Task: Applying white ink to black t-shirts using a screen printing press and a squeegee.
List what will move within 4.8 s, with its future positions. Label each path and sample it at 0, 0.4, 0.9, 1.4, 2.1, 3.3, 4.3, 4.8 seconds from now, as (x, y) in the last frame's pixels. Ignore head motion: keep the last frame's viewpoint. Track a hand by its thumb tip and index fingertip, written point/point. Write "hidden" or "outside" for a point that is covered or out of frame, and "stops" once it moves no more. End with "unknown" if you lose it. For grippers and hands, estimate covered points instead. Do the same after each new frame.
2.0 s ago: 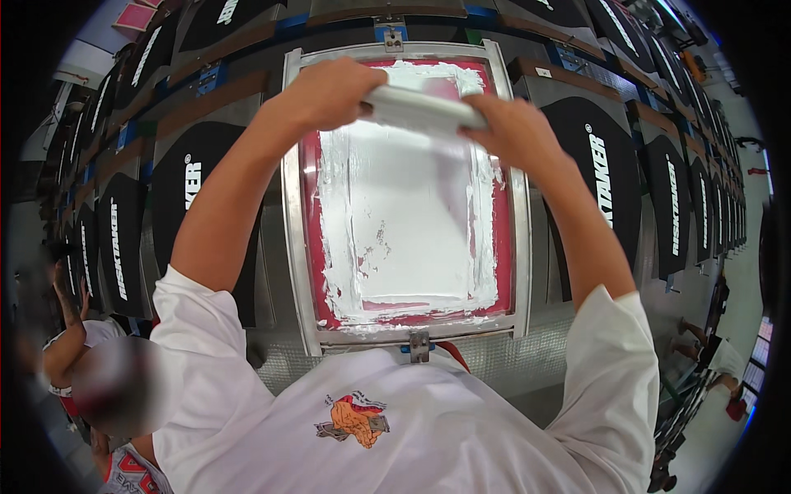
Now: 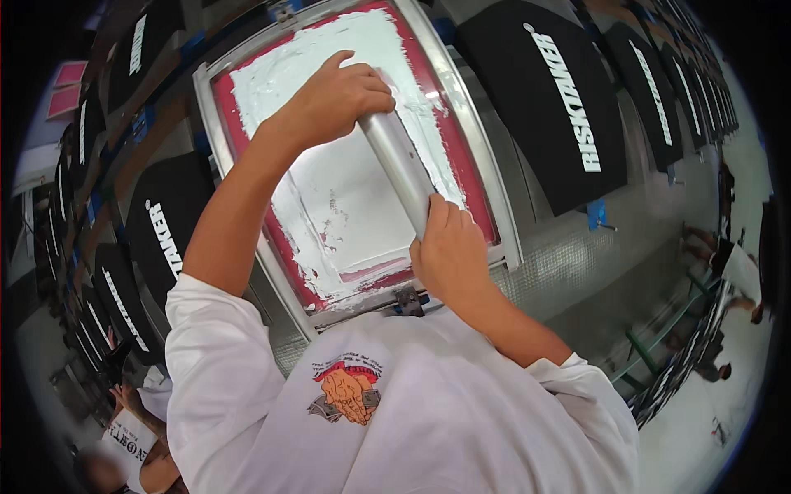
aluminum squeegee: (400, 167) (406, 186) (317, 236) (333, 189) (304, 78) (305, 36) (392, 271) (318, 103)
aluminum printing screen with red mesh: (352, 161) (352, 161) (352, 161) (352, 161) (352, 161) (361, 156) (349, 139) (352, 149)
left hand: (350, 104)/(378, 106) (370, 135)/(391, 137) (321, 301)/(303, 288) (355, 245)/(333, 244) (288, 134)/(280, 123) (280, 65)/(285, 36) (372, 279)/(384, 254) (296, 106)/(312, 88)
right hand: (425, 243)/(430, 212) (427, 254)/(436, 217) (318, 167)/(311, 178) (309, 125)/(302, 134) (334, 26)/(308, 29) (419, 307)/(425, 301) (402, 298)/(410, 297) (411, 311)/(422, 312)

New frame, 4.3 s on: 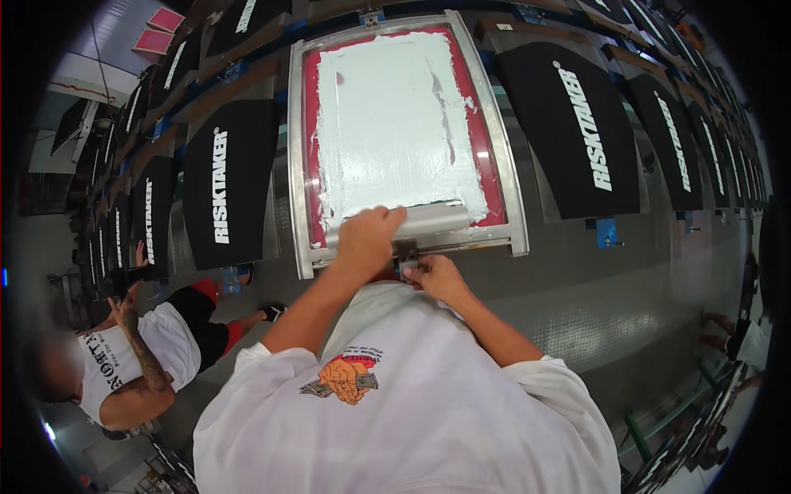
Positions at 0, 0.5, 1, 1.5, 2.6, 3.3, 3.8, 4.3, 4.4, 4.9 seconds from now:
aluminum squeegee: (402, 225) (378, 91) (392, 217) (396, 190) (397, 178) (391, 46) (375, 38) (405, 240) (399, 214) (319, 167)
left hand: (383, 228)/(399, 207) (361, 89)/(375, 78) (368, 221)/(389, 202) (351, 192)/(354, 187) (345, 184)/(350, 176) (376, 61)/(376, 49) (365, 54)/(367, 40) (392, 239)/(400, 226) (388, 219)/(384, 202) (309, 170)/(307, 169)
right hand: (406, 270)/(414, 275) (411, 283)/(422, 290) (424, 271)/(434, 244) (441, 175)/(442, 177) (454, 176)/(439, 158) (417, 52)/(420, 24) (410, 291)/(413, 290) (406, 270)/(411, 265) (406, 272)/(413, 267) (519, 190)/(514, 206)

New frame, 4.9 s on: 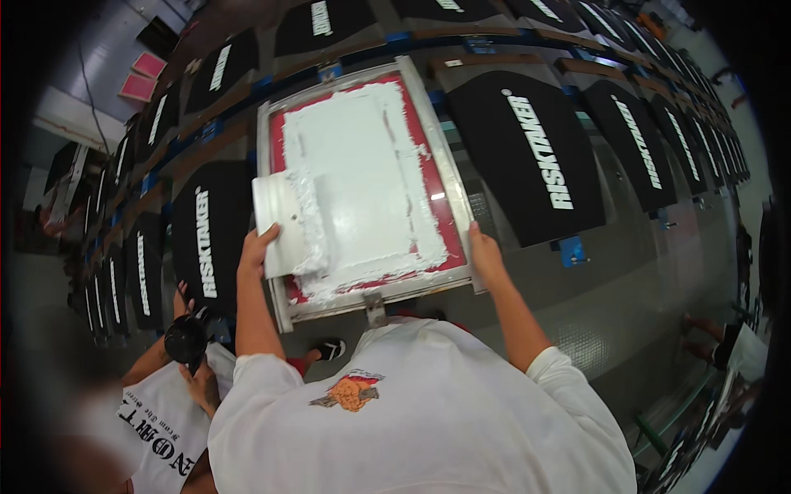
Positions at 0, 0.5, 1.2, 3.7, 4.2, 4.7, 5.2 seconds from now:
aluminum squeegee: (287, 224) (422, 166) (446, 171) (545, 215) (537, 209) (535, 217) (548, 203)
aluminum printing screen with red mesh: (361, 188) (495, 155) (503, 152) (513, 151) stops
left hand: (277, 227)/(277, 226) (417, 168)/(405, 168) (442, 170)/(429, 171) (528, 224)/(536, 203) (521, 227)/(525, 206) (519, 239)/(525, 216) (527, 221)/(536, 199)
right hand: (472, 224)/(472, 238) (596, 209)/(583, 221) (601, 196)/(594, 208) unknown

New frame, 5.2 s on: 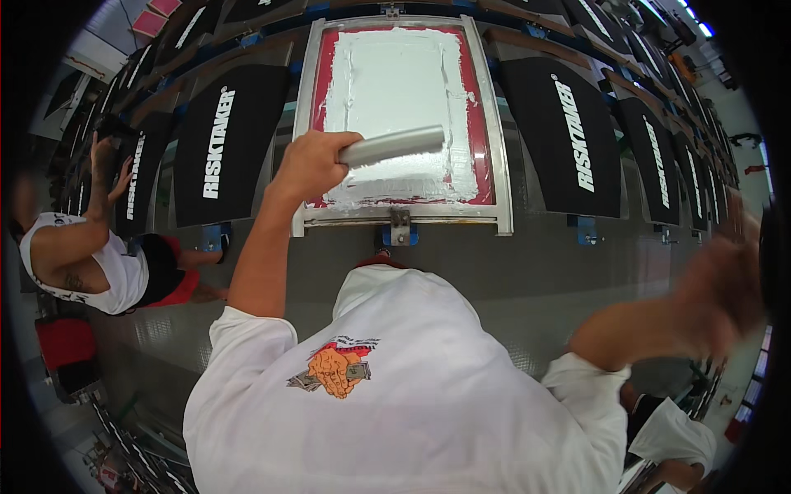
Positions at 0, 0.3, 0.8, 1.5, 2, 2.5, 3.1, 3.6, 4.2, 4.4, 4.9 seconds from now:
aluminum squeegee: (377, 149) (394, 187) (392, 115) (393, 86) (395, 185) (407, 39) (393, 51) (395, 179) (313, 136) (373, 112) (509, 122)
aluminum printing screen with red mesh: (398, 114) (398, 114) (398, 114) (398, 114) (398, 114) (398, 114) (394, 132) (399, 115) (398, 126) (462, 118) (553, 133)
left hand: (342, 163)/(360, 143) (361, 187)/(381, 176) (348, 118)/(351, 115) (353, 86)/(358, 83) (347, 192)/(351, 184) (389, 45)/(391, 38) (379, 57)/(383, 45) (382, 183)/(381, 170) (305, 132)/(303, 135) (369, 109)/(361, 111) (510, 115)/(494, 115)

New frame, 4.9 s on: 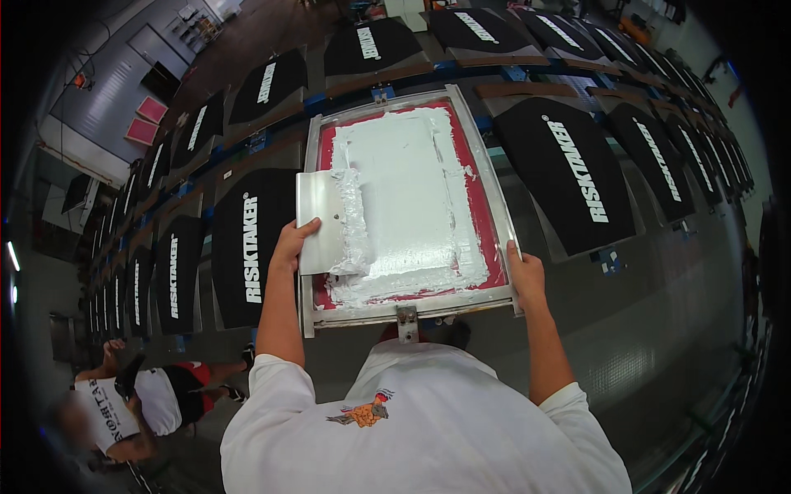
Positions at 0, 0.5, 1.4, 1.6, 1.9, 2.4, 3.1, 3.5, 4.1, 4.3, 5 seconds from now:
aluminum squeegee: (330, 222) (338, 209) (407, 274) (409, 285) (397, 195) (415, 283) (423, 278) (395, 124) (393, 109) (393, 145) (348, 227)
left hand: (319, 220)/(319, 220) (337, 208)/(331, 205) (379, 280)/(394, 262) (367, 302)/(373, 292) (359, 209)/(359, 202) (367, 291)/(371, 282) (377, 286)/(380, 277) (358, 137)/(359, 135) (384, 119)/(385, 107) (382, 154)/(386, 141) (345, 223)/(333, 221)
right hand: (510, 243)/(508, 261) (518, 251)/(528, 254) (435, 308)/(442, 290) (454, 276)/(452, 271) (438, 184)/(437, 184) (461, 266)/(452, 263) (475, 268)/(462, 254) (435, 124)/(427, 117) (431, 340)/(439, 347) (429, 340)/(438, 340) (467, 294)/(475, 303)

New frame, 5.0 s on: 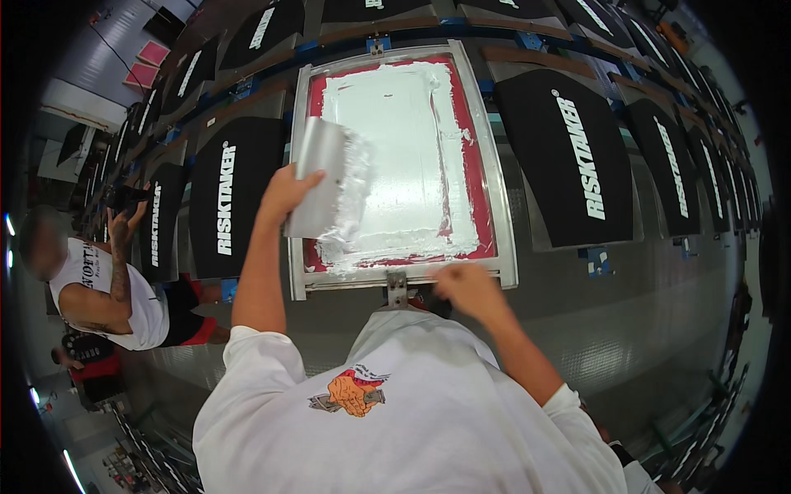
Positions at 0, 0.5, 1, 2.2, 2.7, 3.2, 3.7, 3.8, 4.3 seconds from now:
aluminum squeegee: (328, 180) (342, 180) (514, 152) (599, 163) (604, 228) (609, 225) (607, 218) (598, 225) (587, 214)
aluminum printing screen with red mesh: (395, 163) (441, 161) (570, 155) (569, 158) (561, 151) (558, 150) (564, 152) stops
left hand: (323, 176)/(314, 172) (332, 168)/(329, 168) (514, 141)/(500, 143) (584, 168)/(592, 156) (590, 234)/(597, 222) (593, 232)/(600, 219) (593, 227)/(600, 212) (586, 232)/(593, 219) (552, 212)/(555, 209)
right hand: (438, 266)/(448, 275) (545, 226)/(534, 235) (646, 213)/(634, 226) (587, 282)/(582, 284) (585, 274)/(580, 274) (587, 274)/(582, 276) (598, 279)/(591, 271) (620, 276)/(614, 259) (613, 206)/(614, 207)

